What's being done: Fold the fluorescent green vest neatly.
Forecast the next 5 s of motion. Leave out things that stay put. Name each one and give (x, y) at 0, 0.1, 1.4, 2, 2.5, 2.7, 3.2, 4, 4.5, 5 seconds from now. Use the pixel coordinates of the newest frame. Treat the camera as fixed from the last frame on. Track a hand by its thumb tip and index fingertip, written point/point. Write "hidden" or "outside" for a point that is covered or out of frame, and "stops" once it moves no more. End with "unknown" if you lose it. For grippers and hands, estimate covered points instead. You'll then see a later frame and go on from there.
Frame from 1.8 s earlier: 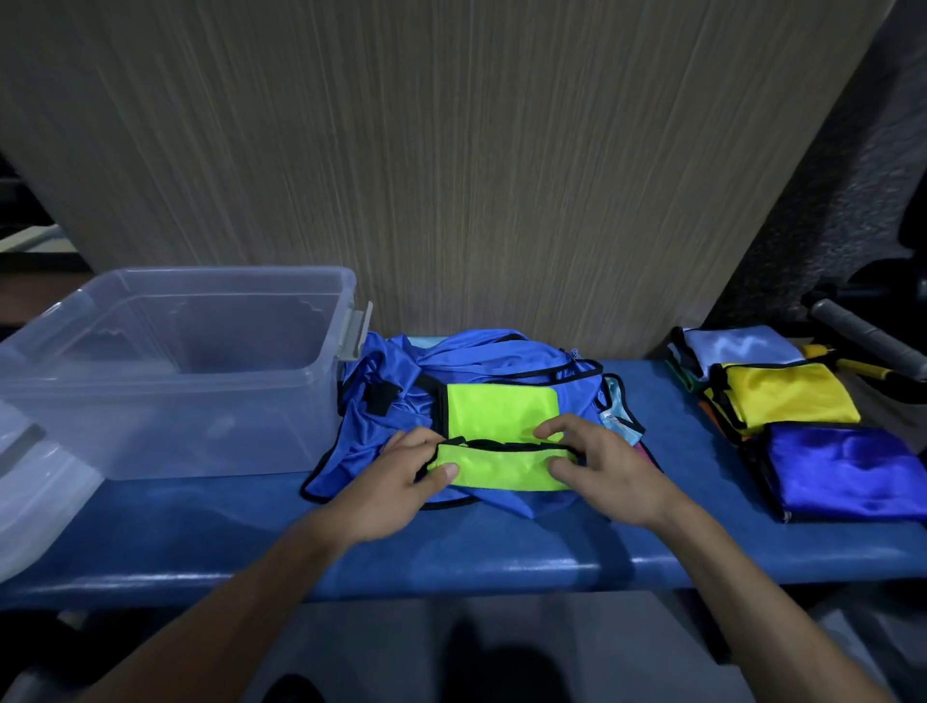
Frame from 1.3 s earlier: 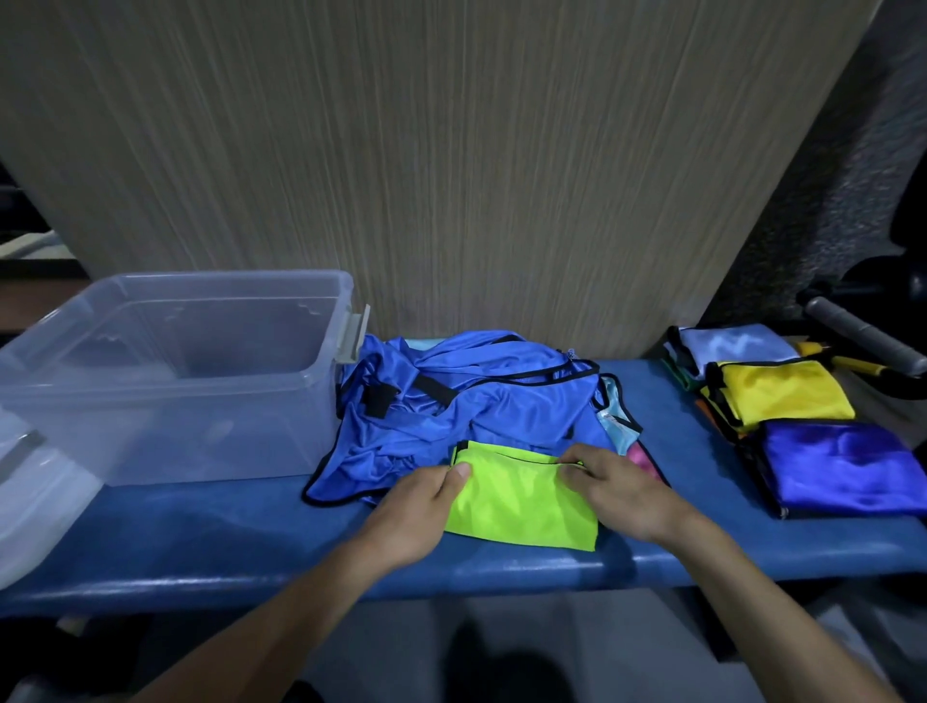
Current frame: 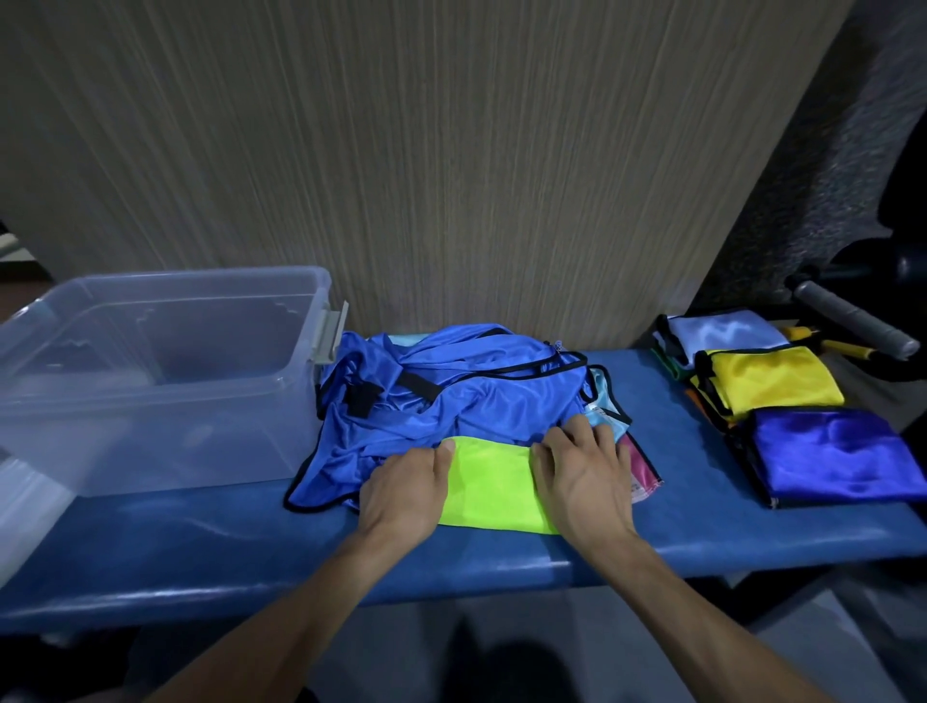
fluorescent green vest: (494, 486) (494, 487) (521, 485) (517, 480) (511, 481) (541, 486) (658, 473) (846, 383) (683, 345) (597, 360)
left hand: (452, 433)/(429, 487) (448, 435)/(429, 485) (492, 486)/(499, 435) (492, 484)/(500, 434) (478, 458)/(490, 450) (499, 462)/(494, 484) (612, 439)/(594, 455) (797, 517)/(797, 468) (632, 447)/(624, 404) (593, 443)/(592, 404)
right hand: (546, 446)/(561, 463) (543, 450)/(559, 465) (543, 440)/(564, 467) (537, 423)/(549, 453) (513, 413)/(549, 427) (544, 412)/(579, 426) (667, 394)/(662, 417) outside/(907, 361) (729, 287)/(709, 313) (628, 321)/(644, 325)

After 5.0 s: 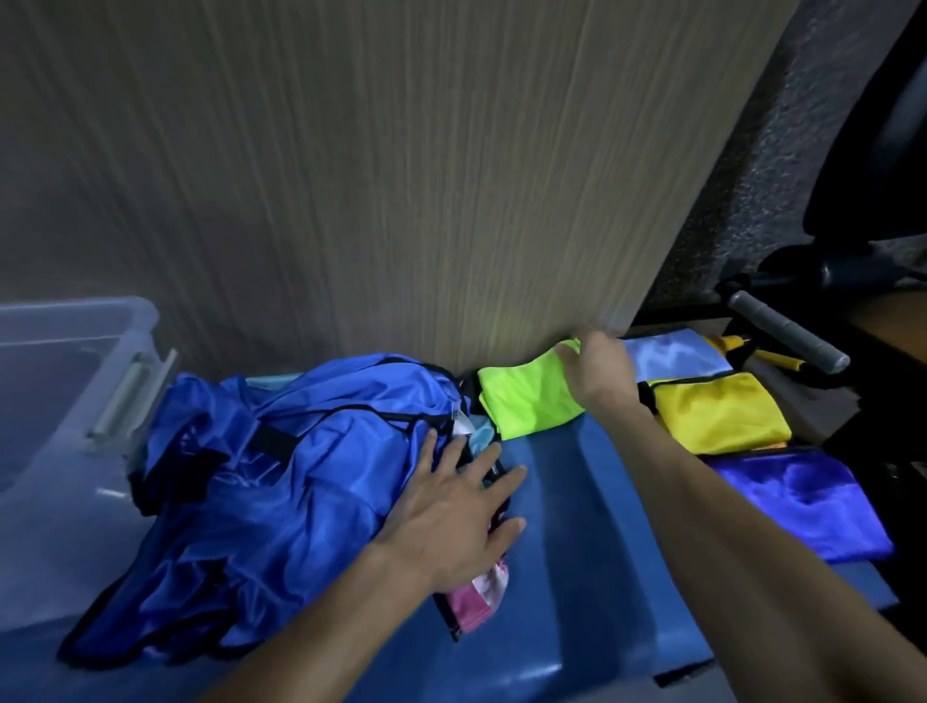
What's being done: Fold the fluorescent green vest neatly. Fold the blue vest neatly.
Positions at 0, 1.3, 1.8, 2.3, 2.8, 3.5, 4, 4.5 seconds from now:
fluorescent green vest: (530, 393) (559, 452) stops
blue vest with black trim: (282, 493) (338, 552) (402, 524) (308, 595) (317, 626) (333, 589) (358, 583) (303, 682)
left hand: (523, 517)/(522, 459) (429, 531)/(404, 401) (350, 463)/(352, 485) (256, 385)/(299, 413) (308, 487)/(268, 461) (238, 408)/(207, 424) (309, 552)/(288, 445) (340, 509)/(367, 472)
right hand: (563, 348)/(580, 350) (441, 463)/(401, 457) (554, 356)/(479, 366) (343, 543)/(337, 436) (467, 416)/(494, 478) (521, 427)/(497, 447) (571, 408)/(523, 405) (363, 520)/(364, 479)

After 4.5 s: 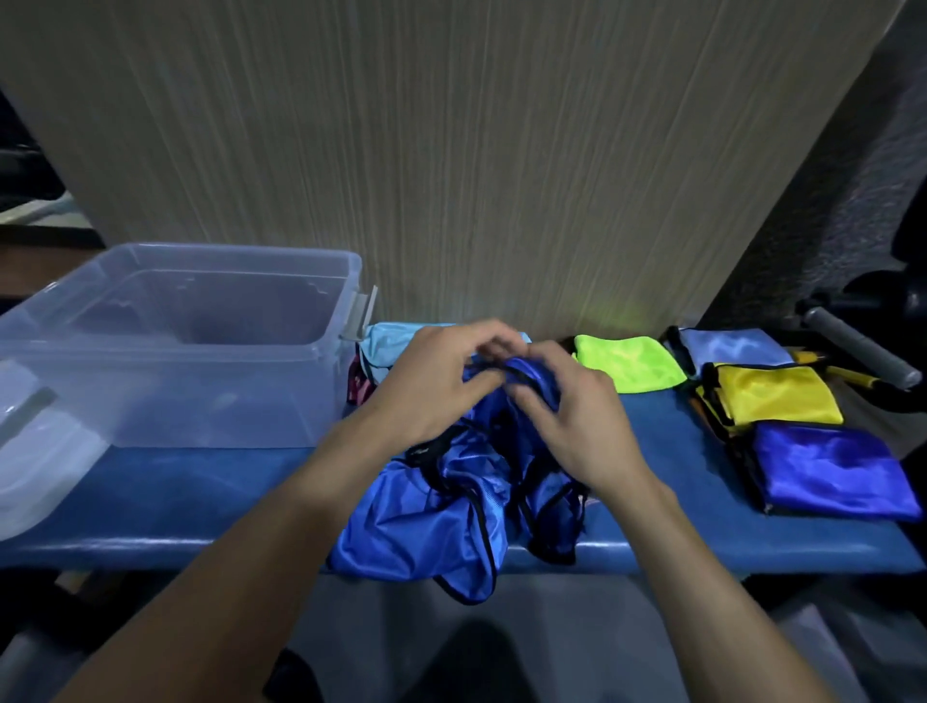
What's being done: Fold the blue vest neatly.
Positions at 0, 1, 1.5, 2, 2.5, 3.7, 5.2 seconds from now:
blue vest with black trim: (463, 478) (502, 438) (499, 462) (475, 456) (488, 456) (477, 452) (475, 392)
left hand: (501, 374)/(522, 351) (515, 278)/(509, 314) (497, 400)/(525, 363) (494, 328)/(468, 348) (481, 373)/(445, 380) (429, 248)/(431, 258) outside
right hand: (510, 387)/(512, 363) (591, 319)/(602, 371) (574, 365)/(556, 385) (505, 394)/(497, 342) (537, 337)/(566, 382) (511, 395)/(560, 434) (803, 76)/(817, 59)

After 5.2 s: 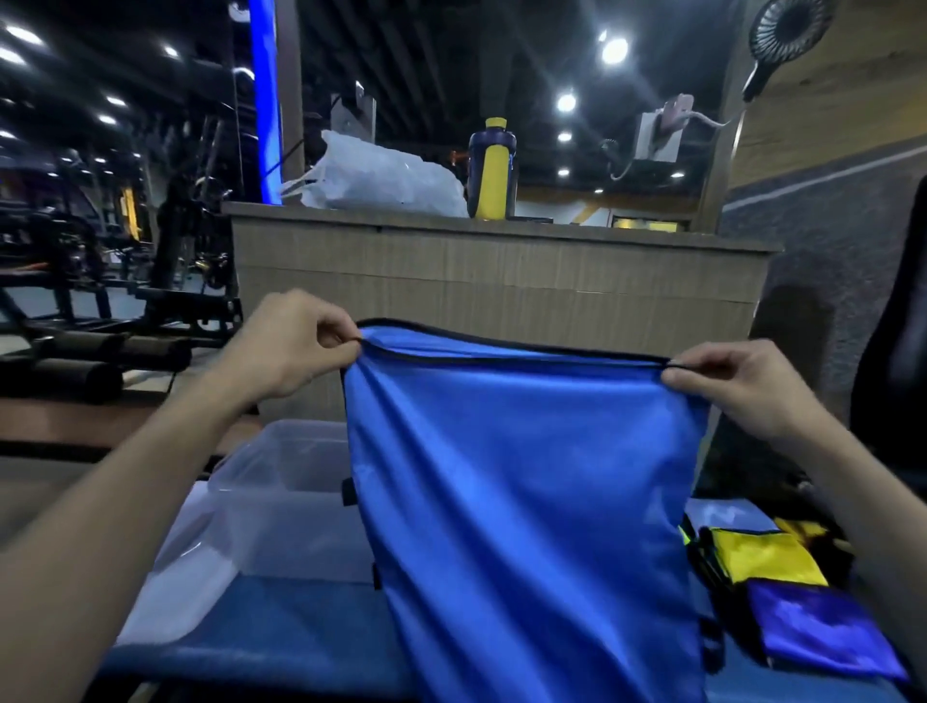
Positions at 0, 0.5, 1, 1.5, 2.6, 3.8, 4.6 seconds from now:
blue vest with black trim: (529, 522) (498, 544) (472, 541) (479, 547) (503, 597) (557, 574) (539, 554)
left hand: (353, 350)/(360, 348) (375, 377)/(386, 391) (373, 368)/(373, 373) (371, 385)/(377, 373) (510, 438)/(514, 439) (510, 523)/(508, 464) (521, 334)/(491, 351)
right hand: (665, 381)/(667, 377) (652, 428)/(653, 428) (643, 451)/(647, 448) (643, 450)/(640, 443) (512, 448)/(520, 434) (566, 393)/(563, 379) (624, 367)/(603, 349)

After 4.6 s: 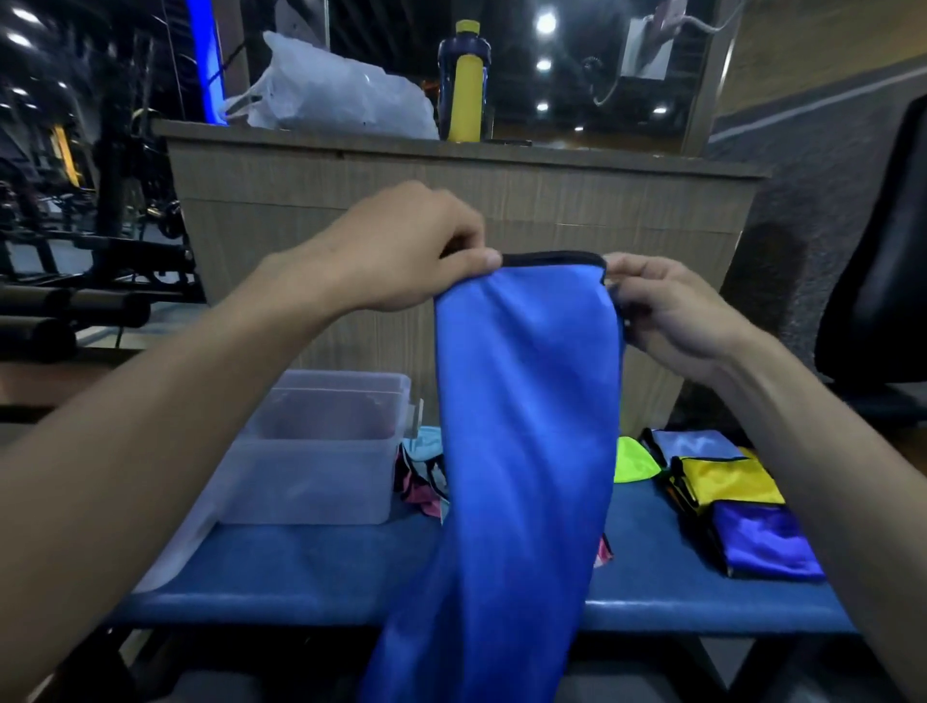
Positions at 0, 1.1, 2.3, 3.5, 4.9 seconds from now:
blue vest with black trim: (519, 486) (527, 506) (617, 429) (575, 507) (581, 497)
left hand: (498, 257)/(465, 278) (466, 302)/(439, 308) (475, 348)/(496, 356) (560, 497)/(556, 492) (694, 467)/(700, 454)
right hand: (607, 294)/(586, 274) (598, 340)/(583, 314) (569, 318)/(558, 322) (736, 489)/(743, 487) (739, 500)/(758, 527)

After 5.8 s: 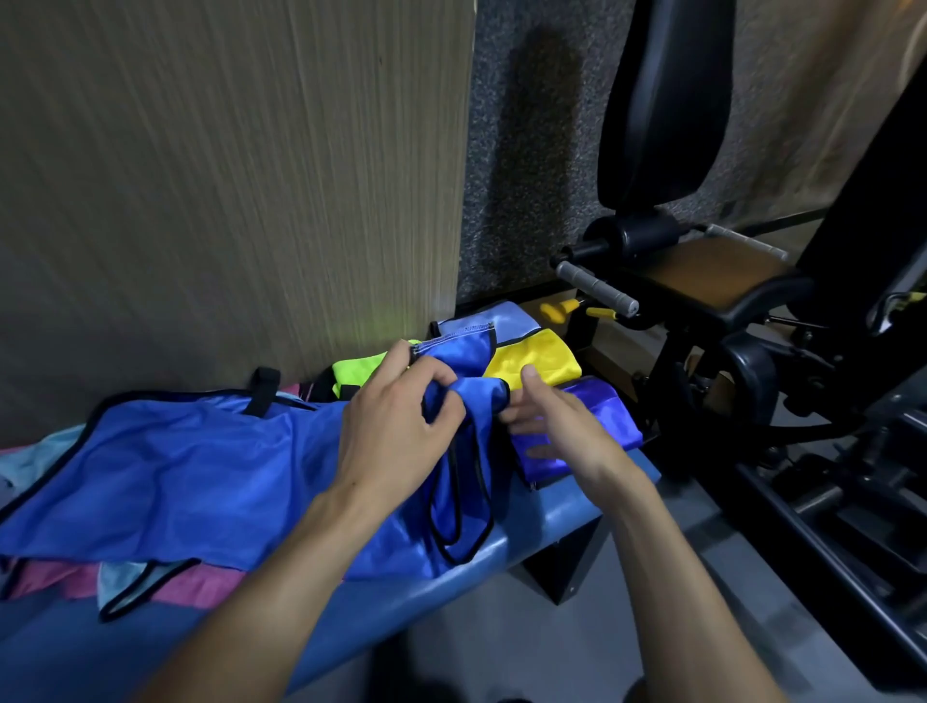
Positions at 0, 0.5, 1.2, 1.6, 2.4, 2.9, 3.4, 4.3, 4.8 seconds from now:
blue vest with black trim: (268, 478) (255, 483) (262, 482) (258, 482) (257, 482) (259, 481) (272, 481) (307, 485) (312, 483)
left hand: (448, 393)/(447, 390) (442, 402)/(443, 404) (457, 405)/(438, 407) (459, 399)/(448, 407) (462, 400)/(454, 402) (468, 390)/(457, 400) (517, 414)/(506, 415) (523, 418)/(541, 399) (531, 402)/(525, 402)
right hand: (525, 366)/(503, 402) (506, 352)/(506, 386) (492, 384)/(505, 412) (505, 364)/(504, 395) (483, 391)/(489, 379) (493, 375)/(495, 371) (530, 361)/(529, 347) (544, 392)/(582, 432) (561, 383)/(556, 404)

